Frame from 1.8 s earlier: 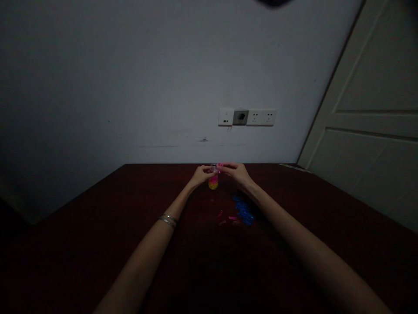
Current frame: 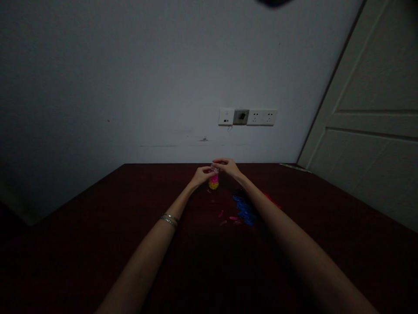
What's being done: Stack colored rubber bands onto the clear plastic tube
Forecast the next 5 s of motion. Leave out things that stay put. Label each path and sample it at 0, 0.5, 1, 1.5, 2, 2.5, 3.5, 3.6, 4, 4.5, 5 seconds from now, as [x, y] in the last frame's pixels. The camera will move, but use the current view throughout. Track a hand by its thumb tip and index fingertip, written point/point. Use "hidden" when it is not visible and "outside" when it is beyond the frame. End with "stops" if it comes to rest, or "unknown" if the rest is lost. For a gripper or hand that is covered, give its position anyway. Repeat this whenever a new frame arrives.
bunch of pink rubber bands: [232, 219] [232, 219] [232, 219] [227, 217] [220, 218] [220, 217] [220, 212] [220, 210] [209, 153] [212, 160] [214, 163]
left hand: [217, 173]/[217, 171] [207, 168]/[208, 169] [205, 194]/[208, 191] [210, 191]/[209, 191] [213, 199]/[213, 199] [220, 211]/[219, 212] [218, 219]/[220, 218] [217, 217]/[220, 215] [210, 154]/[209, 156] [213, 160]/[212, 161] [213, 164]/[212, 163]
right hand: [214, 165]/[213, 163] [224, 176]/[221, 173] [242, 224]/[232, 219] [236, 220]/[230, 221] [227, 219]/[217, 214] [237, 217]/[229, 214] [242, 213]/[235, 212] [242, 214]/[235, 213] [241, 215]/[235, 214] [241, 217]/[234, 217] [241, 219]/[234, 220]

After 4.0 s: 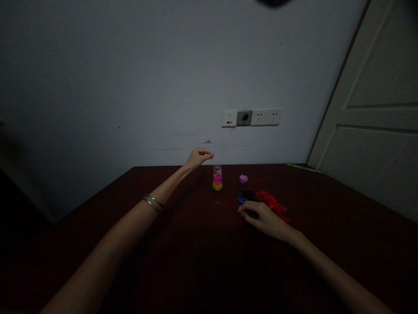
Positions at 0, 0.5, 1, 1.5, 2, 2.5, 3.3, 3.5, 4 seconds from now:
bunch of pink rubber bands: [213, 154] [217, 161] [218, 164] hidden hidden hidden hidden hidden hidden
left hand: [213, 155]/[213, 157] [217, 161]/[216, 162] [217, 165]/[216, 165] [212, 158]/[215, 162] [219, 171]/[213, 162] [220, 177]/[216, 168] [221, 182]/[217, 173] [220, 181]/[218, 176] [225, 184]/[224, 179]
right hand: [246, 216]/[239, 215] [245, 219]/[238, 218] [245, 220]/[238, 221] [246, 221]/[239, 223] [255, 200]/[246, 197] [250, 195]/[238, 194] [242, 202]/[239, 203] stops

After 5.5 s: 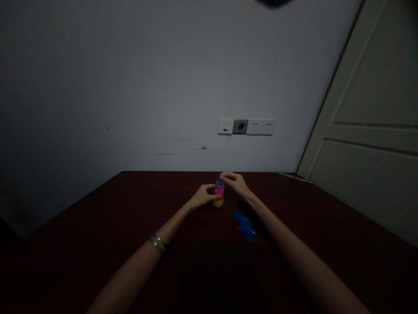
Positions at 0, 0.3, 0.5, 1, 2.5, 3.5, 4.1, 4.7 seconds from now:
bunch of blue rubber bands: hidden hidden hidden hidden [240, 217] [233, 179] [219, 173] [219, 171]
left hand: [222, 197]/[222, 191] [221, 197]/[221, 191] [221, 197]/[221, 190] [221, 196]/[221, 189] [237, 216]/[238, 215] [229, 183]/[230, 183] [217, 177]/[217, 176] [219, 176]/[218, 174]
right hand: [221, 178]/[221, 178] [221, 179]/[221, 179] [222, 178]/[221, 178] [222, 179]/[222, 179] [247, 203]/[245, 205] stops

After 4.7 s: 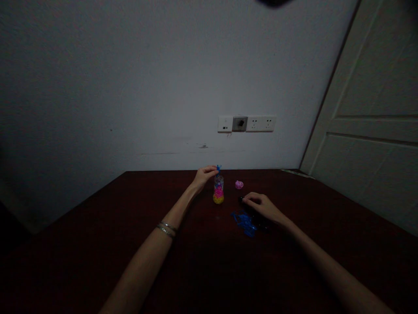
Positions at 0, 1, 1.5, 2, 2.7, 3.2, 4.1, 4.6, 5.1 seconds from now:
bunch of blue rubber bands: [219, 168] [219, 183] [219, 183] [219, 183] hidden hidden hidden hidden hidden
bunch of blue rubber bands: hidden hidden hidden hidden [235, 217] [237, 216] [231, 219] [230, 221] [220, 173]
left hand: [218, 173]/[218, 171] [219, 177]/[219, 174] [218, 174]/[220, 174] [219, 169]/[218, 169] [233, 221]/[233, 221] [234, 216]/[233, 215] [227, 220]/[229, 220] [225, 221]/[226, 220] [216, 174]/[218, 174]
right hand: [245, 200]/[243, 203] [244, 201]/[243, 205] [245, 198]/[242, 200] [239, 203]/[234, 201] [245, 210]/[236, 212] [246, 207]/[238, 207] [246, 207]/[239, 208] [247, 210]/[237, 211] [243, 207]/[235, 208]

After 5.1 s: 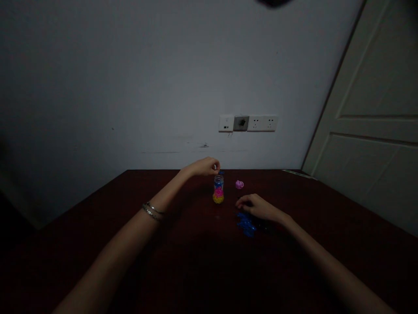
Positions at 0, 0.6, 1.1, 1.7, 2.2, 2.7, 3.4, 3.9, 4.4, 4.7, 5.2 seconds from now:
bunch of blue rubber bands: [220, 173] [219, 179] [219, 182] hidden hidden hidden hidden hidden hidden hidden hidden
bunch of blue rubber bands: hidden hidden hidden hidden [246, 220] [240, 222] [238, 219] [238, 219] [236, 219] [235, 217] [233, 215]
left hand: [217, 173]/[218, 173] [217, 176]/[219, 178] [218, 175]/[220, 176] [252, 221]/[247, 214] [249, 221]/[246, 214] [242, 221]/[241, 217] [234, 224]/[236, 218] [234, 223]/[236, 218] [232, 221]/[234, 217] [231, 220]/[231, 217] [229, 218]/[229, 216]
right hand: [244, 207]/[236, 208] [245, 207]/[237, 207] [247, 204]/[238, 204] [257, 200]/[248, 204] [257, 201]/[248, 203] [256, 209]/[249, 210] [256, 221]/[250, 222] [252, 216]/[249, 215] [246, 207]/[247, 206] [244, 210]/[244, 208] [235, 215]/[234, 213]

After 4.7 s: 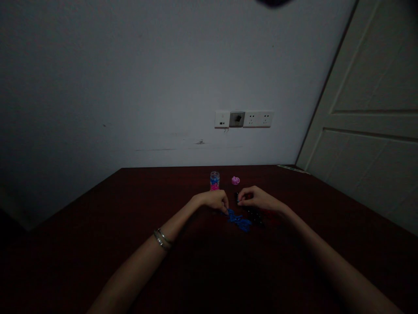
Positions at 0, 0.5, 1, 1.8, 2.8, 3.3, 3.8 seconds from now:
bunch of blue rubber bands: [231, 213] [229, 211] [228, 212] [224, 177] [215, 173] [216, 178] hidden
left hand: [227, 215]/[227, 213] [225, 214]/[225, 212] [225, 216]/[225, 213] [212, 183]/[210, 176] [218, 189]/[217, 189] [218, 191]/[216, 190] [205, 209]/[205, 208]
right hand: [239, 205]/[239, 204] [231, 211]/[230, 209] [231, 213]/[230, 211] [229, 177]/[229, 175] [217, 171]/[215, 172] [219, 170]/[215, 171] [235, 184]/[232, 186]

